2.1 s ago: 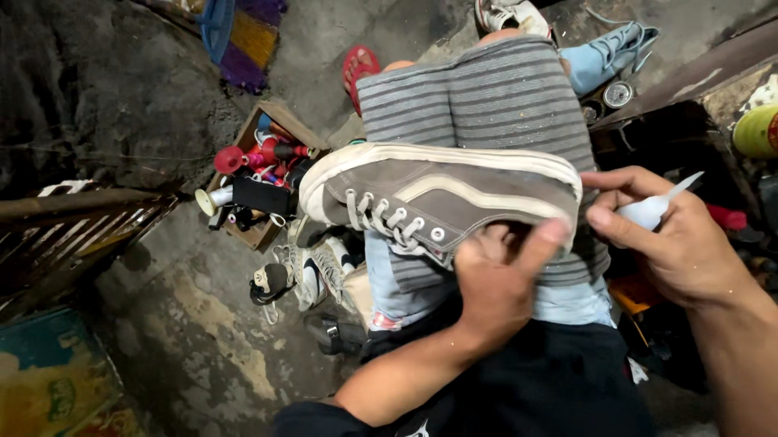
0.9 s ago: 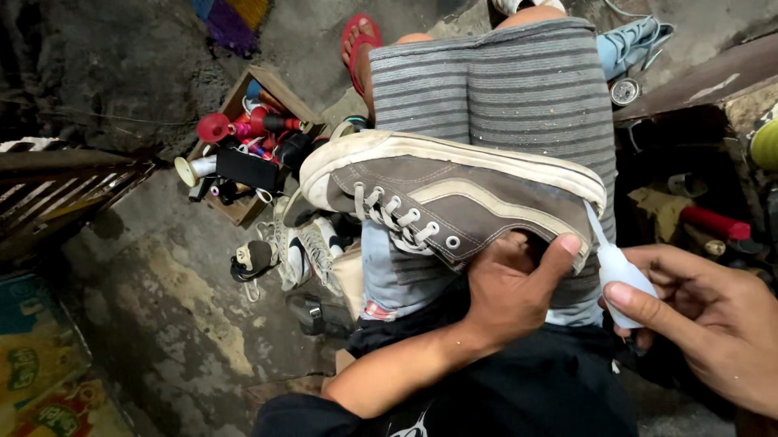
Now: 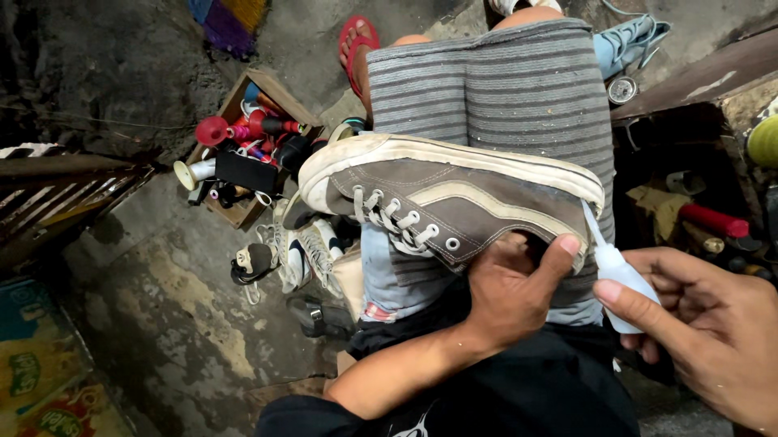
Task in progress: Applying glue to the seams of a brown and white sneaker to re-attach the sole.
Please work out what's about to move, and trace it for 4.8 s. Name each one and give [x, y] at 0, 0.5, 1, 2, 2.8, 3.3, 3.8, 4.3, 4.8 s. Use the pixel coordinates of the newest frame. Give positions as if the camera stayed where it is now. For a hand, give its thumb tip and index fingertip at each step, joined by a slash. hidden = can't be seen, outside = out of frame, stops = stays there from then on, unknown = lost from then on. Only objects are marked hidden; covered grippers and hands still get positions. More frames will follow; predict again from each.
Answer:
brown and white sneaker: [450, 198] [451, 200] [450, 197] [452, 204] [457, 166] [481, 179] [471, 219] [483, 189] [485, 192]
small white glue bottle: [624, 286] [685, 174] [663, 160] [654, 164] [678, 175] [754, 221] [700, 200] [643, 269] [602, 298]
left hand: [571, 239]/[578, 240] [575, 246]/[577, 231] [571, 246]/[571, 229] [569, 256]/[567, 232] [521, 204]/[534, 164] [552, 280]/[504, 198] [597, 314]/[545, 237] [589, 230]/[557, 199] [588, 236]/[556, 219]
right hand: [604, 290]/[596, 274] [620, 187]/[609, 165] [582, 191]/[569, 169] [574, 196]/[577, 195] [604, 192]/[593, 153] [630, 214]/[627, 178] [618, 219]/[598, 187] [640, 288]/[614, 241] [599, 306]/[573, 285]

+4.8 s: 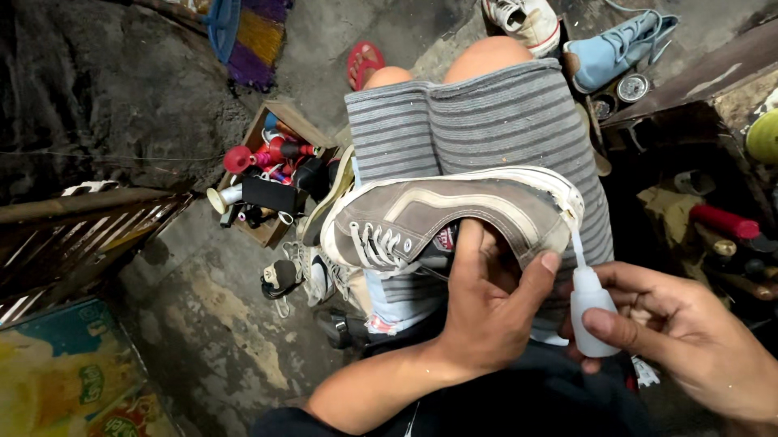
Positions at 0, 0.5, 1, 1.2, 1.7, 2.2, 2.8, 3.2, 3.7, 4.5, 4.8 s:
brown and white sneaker: [452, 216] [451, 214] [447, 213] [446, 215] [440, 215] [444, 217] [445, 231] [439, 226] [439, 236] stops
small white glue bottle: [592, 310] [601, 309] [623, 327] [641, 211] [637, 192] [638, 199] [637, 206] [672, 225] [612, 325] [612, 334] [662, 265]
left hand: [548, 254]/[521, 238] [549, 253]/[524, 230] [544, 250]/[518, 236] [539, 256]/[526, 238] [531, 252]/[516, 264] [533, 253]/[522, 262] [536, 283]/[502, 299] [549, 286]/[530, 258] [558, 293]/[556, 286] [554, 300]/[551, 280] [551, 300]/[541, 277]
right hand: [588, 318]/[564, 297] [585, 308]/[568, 297] [608, 325]/[591, 312] [610, 223]/[594, 205] [564, 216]/[583, 231] [566, 224]/[578, 222] [565, 232]/[576, 234] [643, 240]/[621, 207] [600, 329]/[574, 313] [589, 332]/[575, 340] [636, 286]/[617, 264]

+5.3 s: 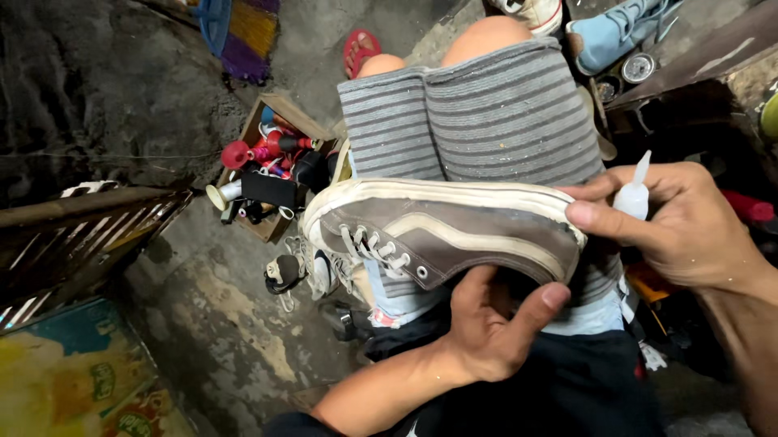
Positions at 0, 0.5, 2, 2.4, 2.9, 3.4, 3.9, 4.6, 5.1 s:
brown and white sneaker: [444, 229] [443, 230] [482, 193] [485, 191] [482, 192] [485, 190] [480, 192] [491, 213] [490, 218]
small white glue bottle: [632, 200] [634, 200] [647, 226] [641, 259] [651, 252] [636, 246] [695, 232] [589, 128] [576, 116]
left hand: [554, 291]/[544, 253] [554, 288]/[549, 258] [531, 174]/[489, 231] [525, 176]/[526, 201] [524, 181]/[529, 191] [527, 179]/[531, 181] [523, 183]/[528, 192] [495, 185]/[505, 166] [494, 187]/[504, 160]
right hand: [572, 217]/[562, 203] [576, 214]/[565, 203] [653, 237]/[613, 197] [630, 251]/[591, 239] [632, 246]/[598, 232] [610, 245]/[592, 217] [671, 235]/[644, 220] [522, 149]/[523, 143] [505, 140]/[519, 151]

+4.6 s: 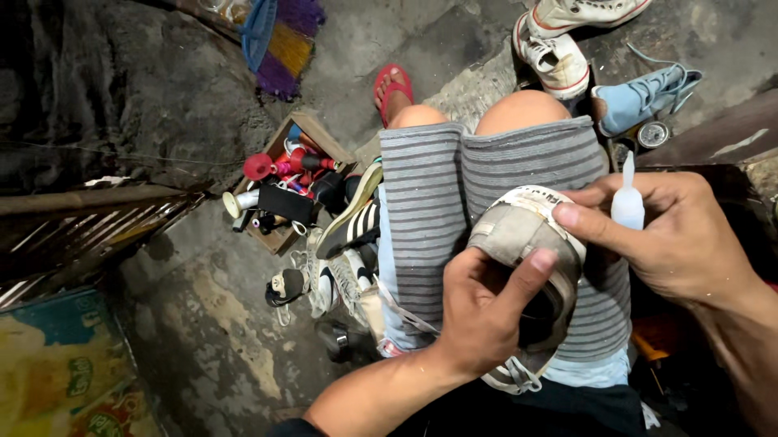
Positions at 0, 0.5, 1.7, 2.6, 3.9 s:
brown and white sneaker: [531, 273] [530, 278] [524, 271] [525, 263] [550, 275]
small white glue bottle: [627, 206] [617, 195] [640, 247] [607, 319] [761, 320]
left hand: [547, 254]/[553, 234] [546, 257]/[551, 228] [566, 292]/[546, 277] [556, 250]/[508, 281] [563, 385]/[540, 401]
right hand: [562, 215]/[562, 209] [548, 206]/[559, 217] [595, 259]/[587, 221] [612, 324]/[587, 282] [697, 343]/[734, 271]

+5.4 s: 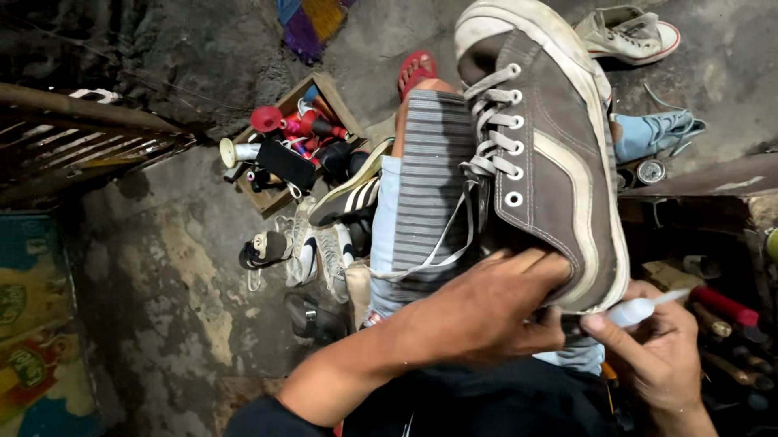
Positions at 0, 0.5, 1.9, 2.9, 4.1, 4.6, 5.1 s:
brown and white sneaker: [547, 158] [560, 155] [553, 237] [501, 216] [525, 198] [483, 173] [477, 152]
small white glue bottle: [635, 311] [680, 203] [730, 333] [647, 311] [679, 208] [674, 204] [681, 210]
left hand: [550, 322]/[553, 292] [521, 291]/[550, 280] [505, 235]/[502, 222] [486, 245]/[493, 212] [517, 219]/[517, 174] [476, 231]/[480, 200] [404, 181]/[424, 133]
right hand: [592, 318]/[605, 307] [640, 177]/[662, 143] [662, 315]/[717, 280] [612, 323]/[609, 287] [671, 207]/[690, 204] [674, 205]/[682, 210] [663, 220]/[651, 217]

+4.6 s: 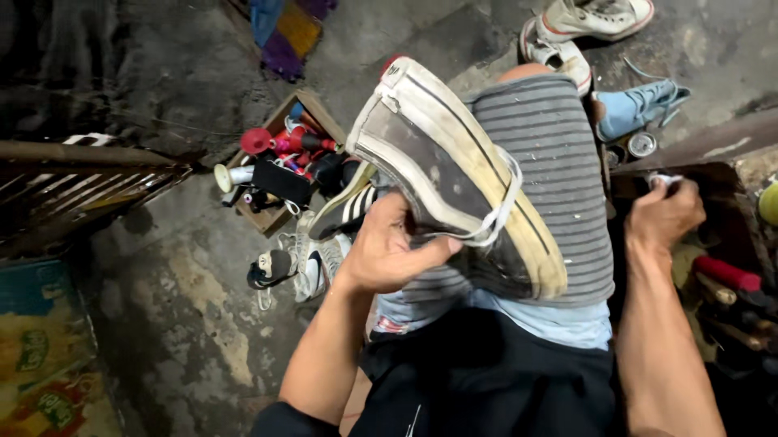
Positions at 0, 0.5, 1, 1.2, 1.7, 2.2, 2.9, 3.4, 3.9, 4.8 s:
brown and white sneaker: [456, 182] [453, 159] [509, 109] [546, 79] [549, 151] [544, 140] [562, 148] [575, 153] [536, 168] [501, 177]
left hand: [456, 238]/[456, 208] [387, 194]/[399, 146] [424, 169]/[384, 127] [425, 186]/[404, 177] [461, 236]/[417, 196] [460, 268]/[391, 212] [315, 232]/[296, 156] [534, 315]/[462, 241] [552, 319]/[519, 275] [523, 256]/[513, 215]
right hand: [662, 182]/[671, 186] [646, 202]/[634, 200] [592, 269]/[598, 198] [619, 263]/[633, 182] [708, 304]/[777, 213] [710, 267]/[754, 188] unknown

